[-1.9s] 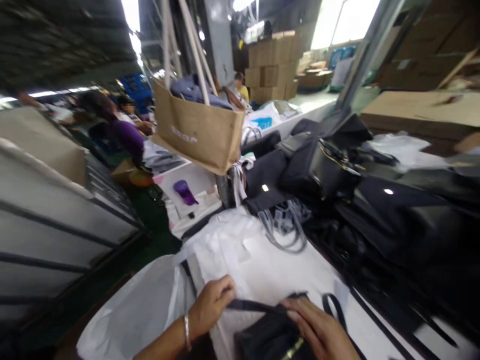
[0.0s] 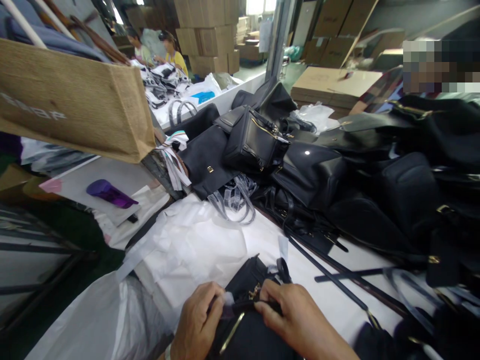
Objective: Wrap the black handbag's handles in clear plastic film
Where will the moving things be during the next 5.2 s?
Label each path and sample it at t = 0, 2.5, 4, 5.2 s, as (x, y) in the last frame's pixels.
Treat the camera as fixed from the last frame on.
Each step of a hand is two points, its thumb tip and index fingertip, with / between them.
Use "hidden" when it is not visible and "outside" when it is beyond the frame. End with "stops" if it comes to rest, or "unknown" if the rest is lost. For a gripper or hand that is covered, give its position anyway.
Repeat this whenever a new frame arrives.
black handbag with gold zipper: (247, 320) outside (215, 320) (241, 317)
clear plastic film sleeve: (227, 299) outside (185, 306) (211, 285)
right hand: (259, 307)/(264, 312) outside (201, 293)/(207, 297) (220, 292)/(220, 283)

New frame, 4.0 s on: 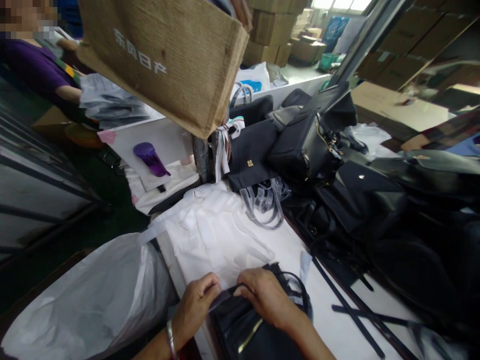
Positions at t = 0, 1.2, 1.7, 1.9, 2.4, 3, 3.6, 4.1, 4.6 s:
black handbag with gold zipper: (251, 322) (277, 327) (273, 329) (274, 330) (287, 330) (297, 331) (301, 340) (304, 336) (306, 333)
clear plastic film sleeve: (219, 296) (245, 283) (249, 289) (247, 292) (257, 288) (268, 290) (285, 292) (300, 291) (306, 289)
left hand: (222, 284)/(220, 297) (241, 283)/(239, 292) (252, 285)/(250, 298) (250, 284)/(246, 296) (255, 288)/(252, 292) (269, 295)/(266, 292) (288, 294)/(283, 299) (302, 290)/(298, 298) (308, 288)/(306, 295)
right hand: (238, 289)/(241, 294) (258, 295)/(256, 285) (255, 299)/(253, 287) (261, 303)/(257, 282) (264, 303)/(262, 290) (284, 298)/(280, 295) (288, 299)/(287, 300) (301, 296)/(298, 291) (316, 295)/(309, 288)

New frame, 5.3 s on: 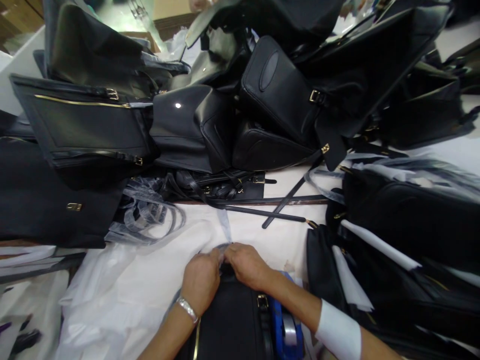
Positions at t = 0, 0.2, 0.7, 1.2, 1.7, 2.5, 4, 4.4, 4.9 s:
black handbag with gold zipper: (227, 318) (228, 319) (228, 316) (228, 316) (224, 317) (224, 318) (217, 318) stops
clear plastic film sleeve: (221, 256) (228, 255) (232, 251) (231, 247) (220, 258) (221, 254) (198, 244) (201, 235) (184, 231)
left hand: (215, 259)/(218, 262) (220, 260)/(225, 261) (228, 254)/(231, 259) (228, 249)/(228, 246) (216, 266)/(220, 257) (214, 255)/(216, 260) (195, 256)/(198, 257) (218, 237)/(217, 243) (218, 239)/(218, 235)
right hand: (230, 262)/(226, 263) (234, 260)/(231, 263) (238, 260)/(236, 260) (232, 261)/(225, 240) (230, 263)/(227, 255) (234, 260)/(233, 262) (234, 269)/(228, 268) (234, 271)/(228, 272) (227, 252)/(224, 250)

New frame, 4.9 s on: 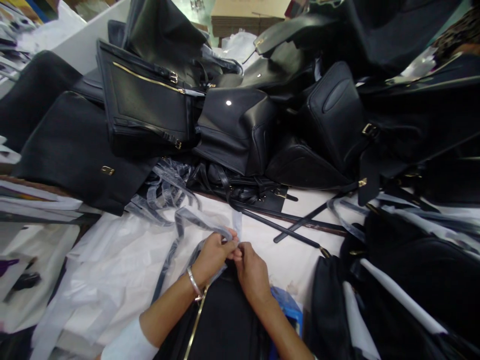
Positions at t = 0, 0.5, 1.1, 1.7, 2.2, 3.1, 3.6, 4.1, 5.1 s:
black handbag with gold zipper: (221, 318) (216, 318) (219, 314) (219, 315) (219, 315) (209, 291) (212, 293) (221, 303) (217, 302)
clear plastic film sleeve: (204, 223) (232, 190) (216, 178) (214, 176) (214, 175) (227, 190) (185, 160) (221, 173) (199, 178)
left hand: (238, 241)/(237, 236) (230, 224)/(227, 223) (232, 235)/(229, 238) (231, 236)/(229, 238) (229, 247)/(221, 255) (193, 239)/(194, 232) (149, 131)/(174, 106) (227, 223)/(235, 232) (226, 227)/(226, 228)
right hand: (240, 255)/(237, 252) (227, 249)/(223, 246) (226, 251)/(224, 256) (229, 257)/(228, 262) (228, 255)/(227, 264) (233, 261)/(228, 269) (236, 260)/(229, 266) (223, 252)/(221, 259) (225, 256)/(223, 267)

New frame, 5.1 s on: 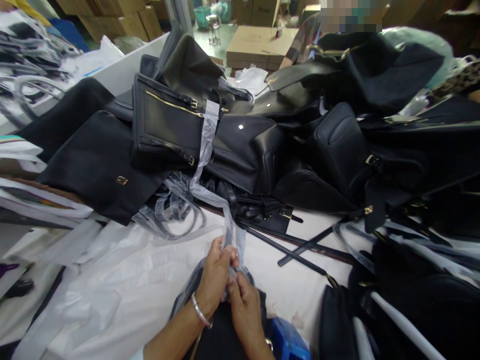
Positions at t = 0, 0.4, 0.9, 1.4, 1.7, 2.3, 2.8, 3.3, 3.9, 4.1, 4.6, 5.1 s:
clear plastic film sleeve: (210, 195) (213, 198) (210, 209) (210, 217) (212, 217) (216, 218) (216, 211) (222, 203) (224, 198) (224, 199) (226, 194) (235, 201)
left hand: (233, 247)/(233, 247) (234, 247)/(236, 249) (220, 208)/(226, 204) (222, 214)/(222, 219) (224, 219)/(222, 222) (225, 231)/(227, 228) (221, 212)/(228, 215) (229, 211)/(236, 212) (234, 211)/(236, 215) (236, 228)/(236, 226) (234, 231)/(236, 236) (236, 252)/(238, 251)
right hand: (230, 277)/(227, 289) (226, 278)/(225, 275) (233, 281)/(227, 288) (229, 275)/(229, 291) (228, 274)/(228, 290) (227, 266)/(230, 283) (231, 268)/(230, 276) (232, 263)/(233, 272) (227, 272)/(222, 278) (228, 272)/(221, 278) (226, 276)/(230, 286) (228, 276)/(232, 286)

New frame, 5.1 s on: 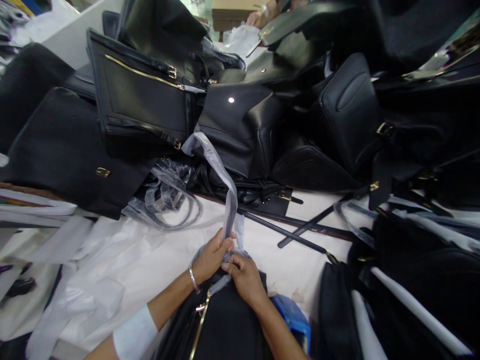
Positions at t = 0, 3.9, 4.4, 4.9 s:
black handbag with gold zipper: (221, 320) (236, 271) (233, 293) (227, 298)
clear plastic film sleeve: (229, 187) (240, 176) (242, 187) (246, 176)
left hand: (233, 240)/(235, 238) (247, 191)/(247, 201) (248, 202)/(256, 209) (242, 129)/(255, 137)
right hand: (227, 264)/(231, 273) (242, 225)/(233, 231) (244, 216)/(236, 210) (243, 215)/(239, 222)

